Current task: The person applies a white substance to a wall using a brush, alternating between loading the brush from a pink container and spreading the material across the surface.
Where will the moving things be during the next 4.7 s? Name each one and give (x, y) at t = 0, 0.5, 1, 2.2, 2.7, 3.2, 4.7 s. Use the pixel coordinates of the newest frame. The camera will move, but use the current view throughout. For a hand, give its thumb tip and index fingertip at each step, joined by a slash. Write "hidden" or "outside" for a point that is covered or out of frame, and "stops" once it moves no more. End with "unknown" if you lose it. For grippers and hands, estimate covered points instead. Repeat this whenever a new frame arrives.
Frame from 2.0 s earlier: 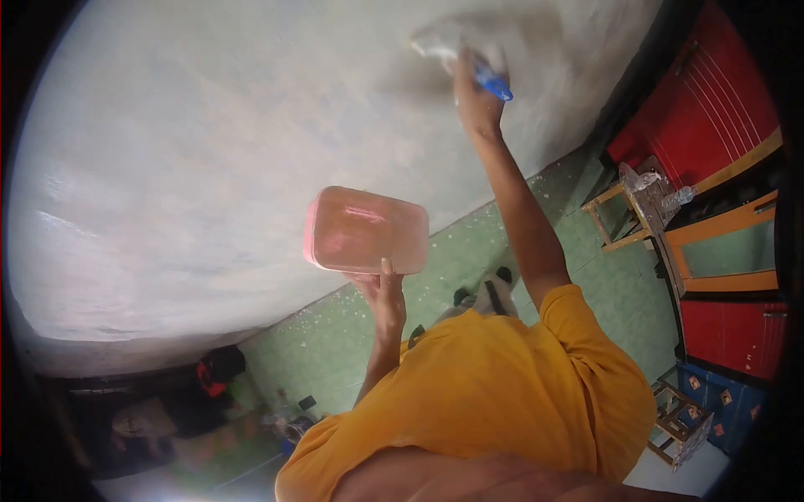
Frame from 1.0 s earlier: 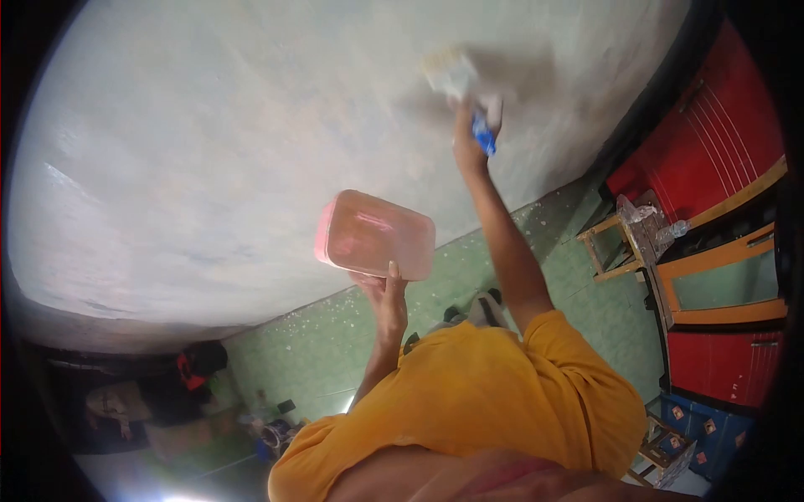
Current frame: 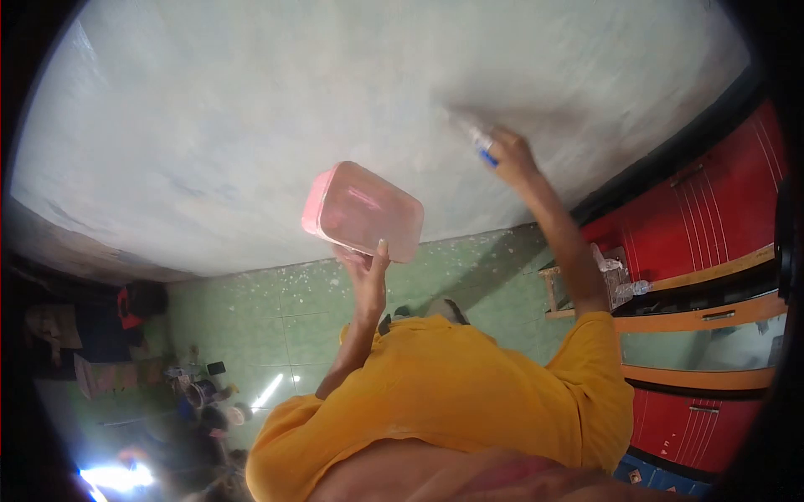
pink plastic container: (363, 212) (364, 212) (364, 213) (521, 292) (529, 288) (484, 288) (364, 201)
paintbrush with blue handle: (471, 134) (446, 167) (460, 106) (574, 313) (580, 311) (580, 245) (476, 36)
left hand: (385, 245)/(342, 227) (384, 245)/(341, 226) (381, 245)/(348, 228) (548, 329)/(528, 298) (548, 322)/(512, 295) (502, 321)/(466, 296) (381, 235)/(343, 214)
right hand: (483, 149)/(475, 136) (452, 177)/(442, 166) (475, 122)/(464, 102) (567, 305)/(567, 302) (595, 307)/(591, 303) (593, 251)/(589, 241) (489, 47)/(481, 30)

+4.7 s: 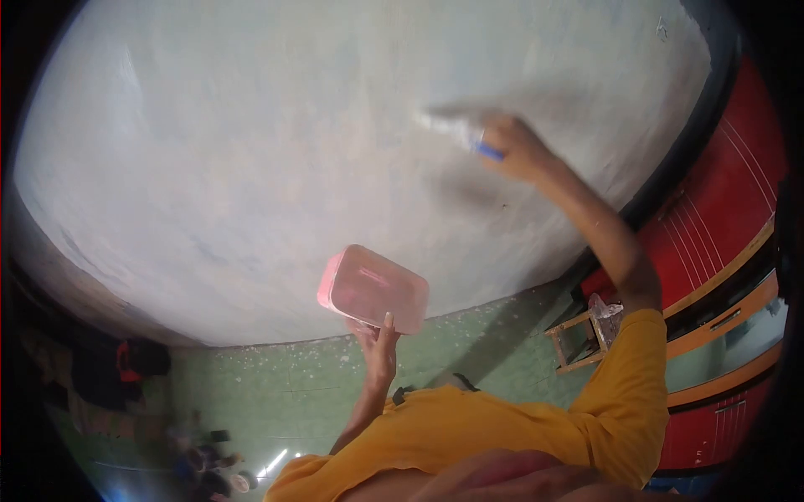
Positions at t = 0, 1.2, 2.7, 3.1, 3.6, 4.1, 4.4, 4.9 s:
pink plastic container: (373, 290) (374, 280) (411, 329) (414, 334) (421, 339) (426, 344) stops
paintbrush with blue handle: (462, 134) (476, 76) (487, 140) (510, 103) (539, 59) (532, 79) (547, 34) (496, 173)
left hand: (390, 320)/(354, 302) (391, 309)/(353, 293) (435, 355)/(395, 346) (438, 360)/(394, 351) (445, 365)/(401, 356) (451, 368)/(407, 359) stops
right hand: (474, 144)/(466, 128) (494, 94)/(477, 77) (499, 150)/(490, 143) outside (562, 74)/(565, 68) (548, 99)/(548, 89) (564, 56)/(562, 45) (513, 184)/(494, 172)

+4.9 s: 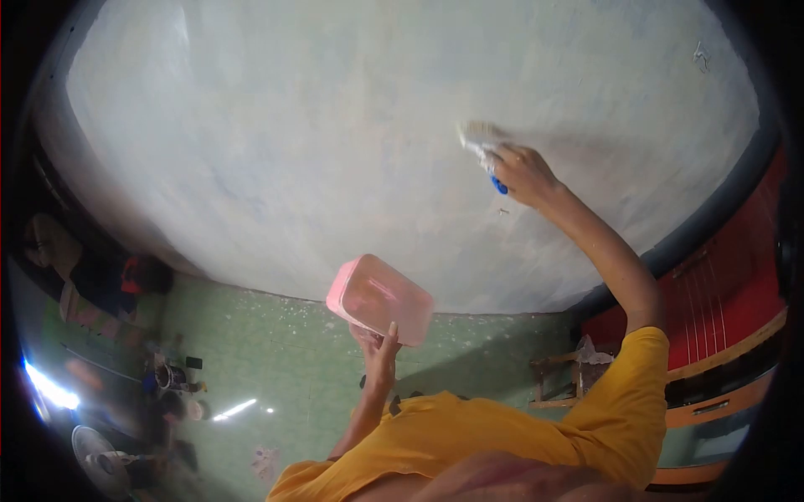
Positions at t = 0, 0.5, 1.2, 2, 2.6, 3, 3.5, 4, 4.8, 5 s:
pink plastic container: (381, 299) (345, 266) (293, 255) (277, 264) (275, 285) (276, 311) (237, 272) (229, 244) (236, 216) (225, 225)
paintbrush with blue handle: (486, 156) outside (347, 9) (333, 99) (318, 27) (290, 101) (288, 140) outside outside (272, 101)
left hand: (395, 330)/(362, 311) (357, 294)/(328, 275) (295, 279)/(281, 265) (278, 288)/(265, 273) (280, 310)/(264, 297) (283, 339)/(266, 323) (237, 295)/(229, 281) (225, 265)/(224, 253) (233, 234)/(229, 228) (222, 244)/(220, 237)
right hand: (501, 169)/(484, 155) outside (347, 7)/outside (346, 110)/(329, 95) (324, 33)/(322, 25) (303, 104)/(302, 96) (300, 148)/(285, 136) outside (293, 5)/outside (278, 106)/(273, 103)

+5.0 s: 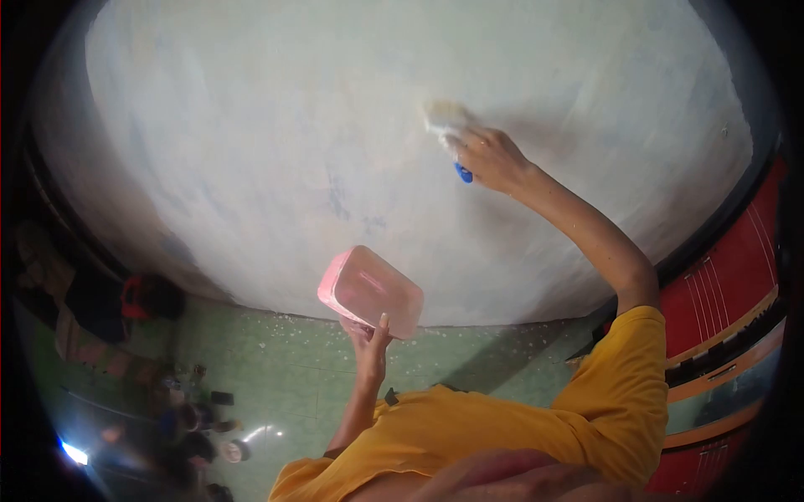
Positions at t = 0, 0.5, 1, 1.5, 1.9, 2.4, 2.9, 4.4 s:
pink plastic container: (371, 291) (370, 336) (322, 275) (279, 279) (267, 278) (276, 272) (263, 276) (244, 298)
paintbrush with blue handle: (454, 141) outside outside (356, 51) outside outside (303, 52) hidden
left hand: (385, 321)/(353, 303) (390, 366)/(354, 346) (335, 304)/(308, 288) (284, 306)/(269, 289) (271, 306)/(258, 287) (280, 300)/(265, 283) (267, 303)/(254, 287) (248, 321)/(238, 308)
right hand: (466, 150)/(455, 143) (468, 1)/outside outside (369, 59)/(358, 46) outside outside (321, 55)/(318, 48) outside

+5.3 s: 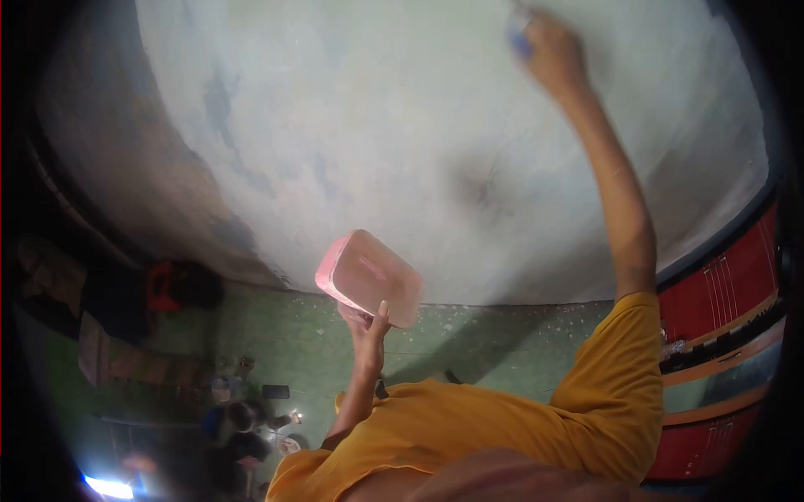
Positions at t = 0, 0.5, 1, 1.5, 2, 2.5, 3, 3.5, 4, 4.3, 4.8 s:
pink plastic container: (369, 277) (341, 275) (317, 291) (292, 356) (244, 294) (243, 289) (236, 286) (233, 290) (226, 299) (218, 305) (215, 306)
paintbrush with blue handle: (516, 21) (491, 11) (395, 106) (344, 202) (346, 117) (325, 28) (310, 94) (299, 163) (281, 131) (260, 135) (274, 185)
left hand: (386, 307)/(351, 289) (353, 305)/(326, 284) (328, 321)/(303, 300) (306, 388)/(279, 362) (248, 324)/(236, 302) (246, 319)/(234, 296) (239, 316)/(227, 294) (238, 318)/(226, 298) (232, 326)/(221, 308) (224, 332)/(212, 313) (221, 332)/(210, 315)
right hand: (515, 35)/(521, 31) (489, 17)/(491, 4) (397, 115)/(400, 105) (357, 209)/(349, 198) (359, 137)/(342, 118) (326, 43)/(314, 20) (317, 106)/(307, 85) (311, 168)/(299, 155) (289, 147)/(281, 132) (267, 145)/(257, 126) (285, 197)/(278, 185)

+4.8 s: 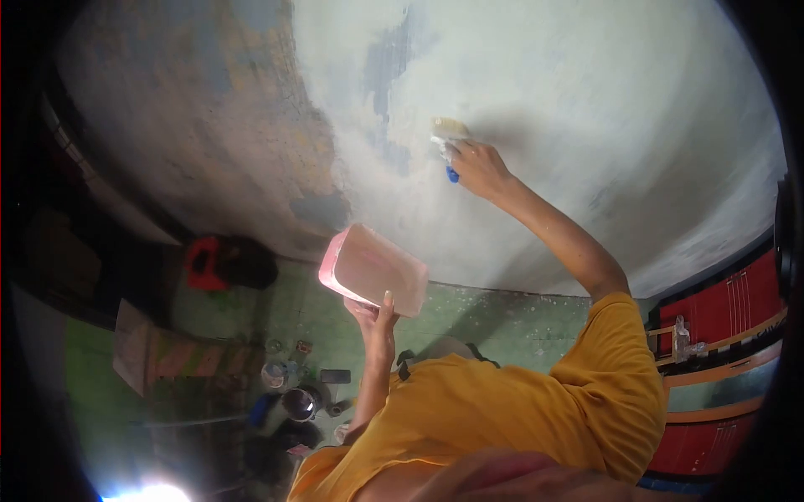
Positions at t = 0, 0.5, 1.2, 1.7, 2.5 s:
pink plastic container: (373, 270) (376, 257) (409, 203) (408, 193) (517, 238)
paintbrush with blue handle: (448, 149) (497, 41) (465, 128) (451, 166) (565, 275)
left hand: (391, 298)/(355, 282) (394, 284)/(358, 269) (424, 226)/(391, 216) (416, 210)/(391, 202) (516, 262)/(507, 242)
right hand: (461, 162)/(451, 150) (504, 59)/(503, 47) outside (456, 172)/(450, 163) (576, 277)/(576, 273)

